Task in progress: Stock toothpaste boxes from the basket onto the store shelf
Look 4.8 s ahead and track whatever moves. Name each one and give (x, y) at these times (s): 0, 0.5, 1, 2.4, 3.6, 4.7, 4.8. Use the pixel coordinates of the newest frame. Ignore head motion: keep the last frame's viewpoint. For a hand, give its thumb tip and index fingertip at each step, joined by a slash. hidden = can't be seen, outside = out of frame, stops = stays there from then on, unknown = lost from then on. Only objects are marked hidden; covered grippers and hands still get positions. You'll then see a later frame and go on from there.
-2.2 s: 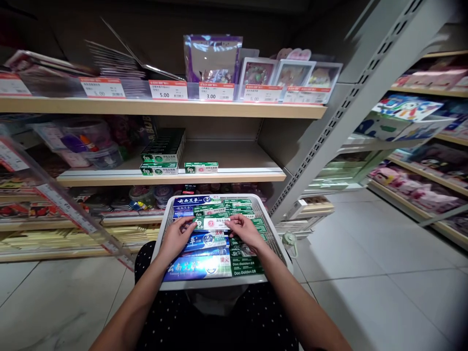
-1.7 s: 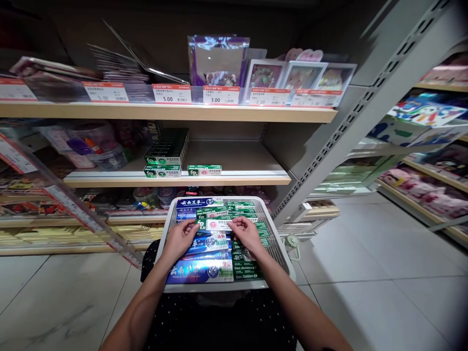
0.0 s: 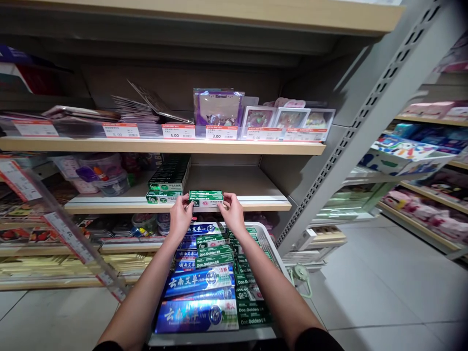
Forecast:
green and white toothpaste box: (215, 259) (215, 259) (215, 259) (208, 263) (210, 261) (208, 211) (207, 206)
left hand: (193, 202)/(191, 198) (194, 196)/(192, 192) (195, 198)/(192, 189) (190, 258)/(190, 255) (195, 263)/(191, 253) (195, 214)/(191, 206) (195, 208)/(191, 201)
right hand: (219, 203)/(223, 195) (218, 198)/(220, 189) (217, 199)/(221, 189) (228, 267)/(225, 256) (226, 267)/(228, 254) (220, 215)/(224, 207) (220, 210)/(224, 203)

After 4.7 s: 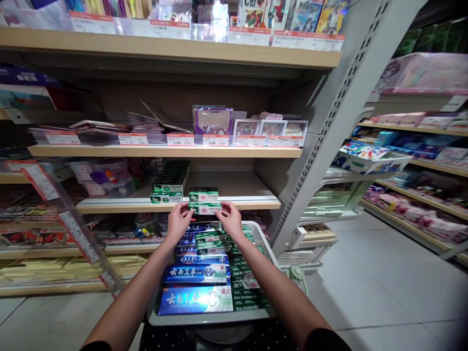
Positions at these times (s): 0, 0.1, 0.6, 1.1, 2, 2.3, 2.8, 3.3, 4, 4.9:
green and white toothpaste box: (205, 208) (205, 204) (204, 202) (203, 199) stops
left hand: (194, 210)/(191, 203) (194, 205)/(191, 199) (194, 199)/(191, 194) (193, 197)/(190, 192) (192, 203)/(189, 194) (189, 222)/(188, 213) (198, 247)/(195, 243) (196, 249)/(193, 246) (195, 248)/(193, 244) (194, 241)/(191, 237)
right hand: (216, 210)/(220, 204) (216, 206)/(220, 200) (214, 200)/(218, 195) (214, 198)/(217, 193) (217, 203)/(221, 196) (226, 219)/(230, 212) (230, 247)/(231, 239) (225, 247)/(228, 244) (224, 244)/(226, 242) (222, 238)/(223, 234)

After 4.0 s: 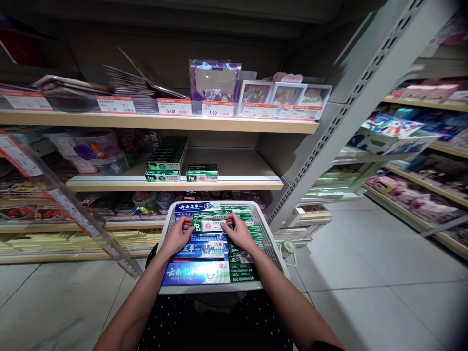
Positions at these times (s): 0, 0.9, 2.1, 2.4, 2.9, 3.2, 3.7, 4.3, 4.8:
green and white toothpaste box: (208, 226) (207, 220) (202, 180) stops
left hand: (194, 227)/(192, 223) (193, 220)/(190, 216) (189, 179)/(188, 173) (190, 177)/(189, 172) (190, 178)/(188, 171) (189, 183)/(187, 173) (190, 211)/(190, 211) (196, 221)/(193, 214) (195, 219)/(193, 214)
right hand: (223, 224)/(226, 222) (221, 218)/(222, 214) (216, 180)/(217, 175) (215, 178)/(216, 173) (215, 180)/(217, 173) (218, 183)/(220, 174) (227, 210)/(225, 207) (222, 218)/(221, 211) (221, 215)/(223, 213)

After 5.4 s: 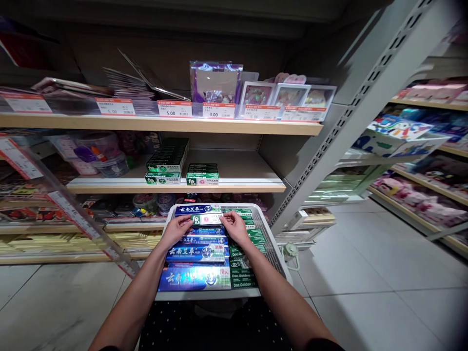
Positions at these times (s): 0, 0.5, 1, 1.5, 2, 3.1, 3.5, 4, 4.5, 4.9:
green and white toothpaste box: (207, 219) (207, 219) (205, 196) (203, 185) (203, 183) stops
green and white toothpaste box: hidden hidden hidden hidden hidden hidden (242, 232) (244, 244) (218, 224) (208, 218)
left hand: (195, 221)/(192, 217) (195, 220)/(192, 215) (191, 198)/(188, 191) (190, 186)/(188, 179) (191, 181)/(188, 175) (190, 189)/(185, 178) (220, 222)/(220, 211) (237, 264)/(244, 234) (208, 226)/(207, 218) (196, 220)/(193, 217)
right hand: (221, 218)/(223, 218) (220, 218)/(223, 215) (218, 197)/(222, 191) (217, 186)/(219, 180) (216, 183)/(218, 177) (229, 189)/(234, 180) (247, 219)/(247, 206) (257, 261)/(245, 232) (229, 229)/(229, 221) (218, 222)/(224, 217)

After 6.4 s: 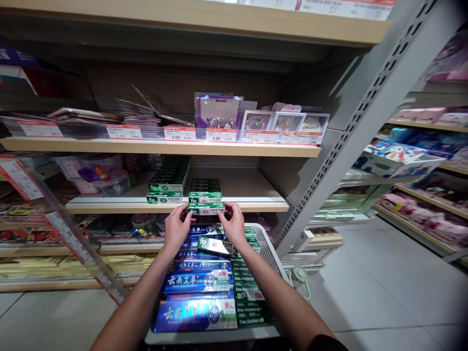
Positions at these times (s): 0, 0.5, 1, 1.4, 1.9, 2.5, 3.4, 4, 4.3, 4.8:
green and white toothpaste box: (214, 246) (214, 246) (214, 246) (214, 246) (214, 246) (216, 247) (214, 247) (214, 248) (214, 245) (208, 209)
left hand: (192, 211)/(191, 203) (192, 203)/(191, 196) (193, 200)/(192, 192) (193, 202)/(191, 192) (192, 231)/(193, 222) (200, 252)/(197, 238) (198, 251)/(196, 241) unknown
right hand: (221, 211)/(223, 203) (218, 204)/(221, 198) (218, 201)/(221, 196) (218, 201)/(221, 196) (236, 227)/(236, 221) (232, 249)/(234, 244) (231, 249)/(230, 243) (231, 249)/(230, 242) (229, 247)/(229, 237) (222, 213)/(224, 202)

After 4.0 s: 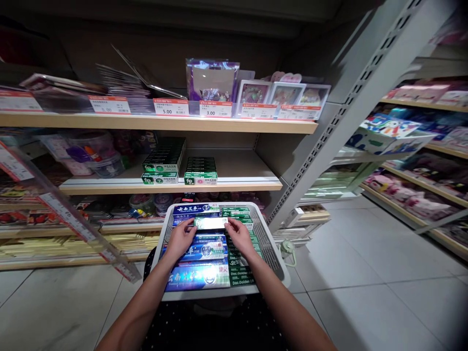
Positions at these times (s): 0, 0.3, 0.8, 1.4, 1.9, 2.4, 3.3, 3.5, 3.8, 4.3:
green and white toothpaste box: (211, 223) (210, 220) (204, 188) (202, 185) (202, 180) stops
right hand: (226, 223)/(226, 218) (224, 221)/(224, 213) (217, 190)/(219, 180) (214, 185)/(216, 178) (214, 180)/(216, 172) (213, 180)/(216, 172) (227, 213)/(228, 207) (226, 220)/(227, 219) (223, 225)/(223, 221) (223, 224)/(222, 217)

